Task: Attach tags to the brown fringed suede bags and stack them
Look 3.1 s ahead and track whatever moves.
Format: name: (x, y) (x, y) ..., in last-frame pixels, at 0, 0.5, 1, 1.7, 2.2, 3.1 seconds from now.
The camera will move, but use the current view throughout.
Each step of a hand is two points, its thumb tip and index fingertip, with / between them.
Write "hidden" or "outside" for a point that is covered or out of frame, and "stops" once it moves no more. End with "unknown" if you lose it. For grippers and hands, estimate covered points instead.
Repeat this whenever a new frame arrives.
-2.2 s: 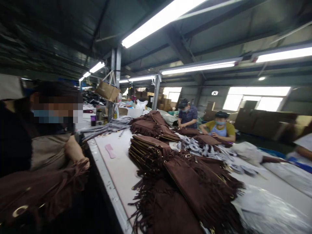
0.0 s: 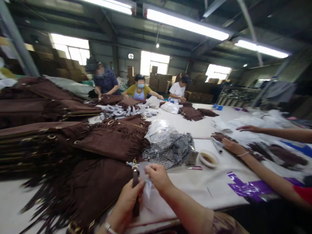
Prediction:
folded brown strap with gold clasp: (136, 188) (139, 186) (137, 173) (133, 178) stops
translucent white wrapping sheet: (147, 183) (165, 191) (152, 197) (149, 202) (149, 200) (150, 196)
left hand: (147, 180)/(144, 184) (147, 194)/(147, 193) (145, 177)/(145, 175) (141, 183)/(140, 185) (140, 180)/(139, 182) (138, 180)/(136, 184)
right hand: (146, 167)/(147, 175) (158, 176)/(159, 182) (150, 191)/(149, 194) (148, 195)/(148, 198) (147, 196)/(150, 200) (148, 192)/(151, 198)

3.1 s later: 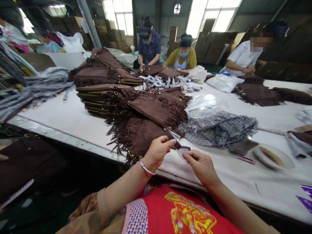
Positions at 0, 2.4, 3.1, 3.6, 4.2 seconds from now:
folded brown strap with gold clasp: (170, 137) (184, 168) (186, 171) (185, 172) (181, 169)
translucent white wrapping sheet: (184, 157) (176, 167) (181, 163) (180, 162) (174, 157)
left hand: (177, 141)/(173, 144) (172, 138)/(175, 140) (168, 147)/(168, 142) (173, 151)/(174, 145) (167, 142)/(168, 145)
right hand: (183, 154)/(184, 159) (172, 153)/(172, 155) (171, 143)/(172, 146) (171, 143)/(175, 149) (170, 144)/(173, 152)

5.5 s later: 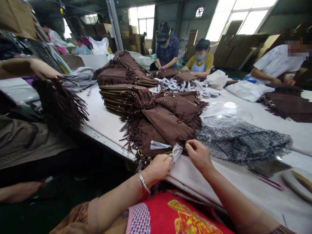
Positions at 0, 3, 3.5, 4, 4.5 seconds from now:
left hand: (173, 158)/(173, 165) (175, 162)/(171, 171) (171, 167)/(171, 171) (171, 166)/(171, 169) (176, 165)/(175, 171)
right hand: (185, 146)/(184, 145) (247, 174)/(246, 178) (171, 161)/(176, 173) (172, 163)/(175, 170) (175, 164)/(175, 170)

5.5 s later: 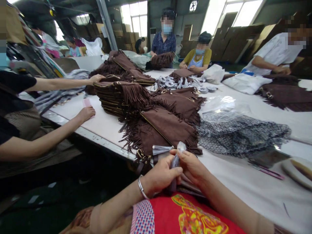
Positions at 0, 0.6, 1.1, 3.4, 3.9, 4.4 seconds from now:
folded brown strap with gold clasp: (175, 166) (174, 166) (167, 174) hidden hidden hidden
translucent white wrapping sheet: (178, 155) (176, 161) (174, 163) hidden hidden hidden
brown fringed suede bag: (169, 126) (169, 126) (169, 126) (196, 94) (188, 101) (180, 99)
left hand: (184, 168)/(182, 166) (164, 185)/(174, 175) (167, 180)/(165, 189) (184, 93)/(185, 94) (179, 112)/(180, 103) (193, 107)/(191, 109)
right hand: (179, 150)/(174, 151) (178, 147)/(178, 147) (176, 159)/(174, 157) unknown

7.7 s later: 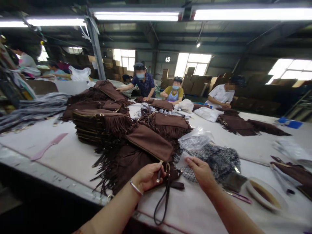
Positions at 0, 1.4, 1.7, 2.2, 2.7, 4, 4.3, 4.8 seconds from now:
translucent white wrapping sheet: (184, 162) (174, 192) (173, 193) (167, 189) (165, 185) (160, 171) stops
left hand: (162, 164)/(162, 169) (166, 163)/(167, 164) (166, 164)/(167, 166) (161, 165)/(163, 170) (162, 162)/(164, 167) (164, 174)/(164, 177) (162, 172)/(165, 175) (163, 172)/(161, 179)
right hand: (187, 158)/(185, 162) (171, 185)/(172, 190) (171, 185)/(171, 189) (165, 174)/(163, 179) (165, 169)/(164, 175) (165, 171)/(161, 172) (164, 170)/(159, 168) (163, 172)/(164, 175)

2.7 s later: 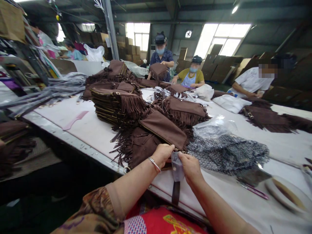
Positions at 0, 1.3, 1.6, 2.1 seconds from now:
translucent white wrapping sheet: (177, 166) (173, 153) stops
left hand: (176, 145)/(176, 150) (177, 156)/(176, 159) (175, 154)/(177, 157) (175, 154)/(173, 160)
right hand: (178, 152)/(175, 157) (178, 154)/(173, 154) (176, 153)/(171, 150) (176, 154)/(176, 157)

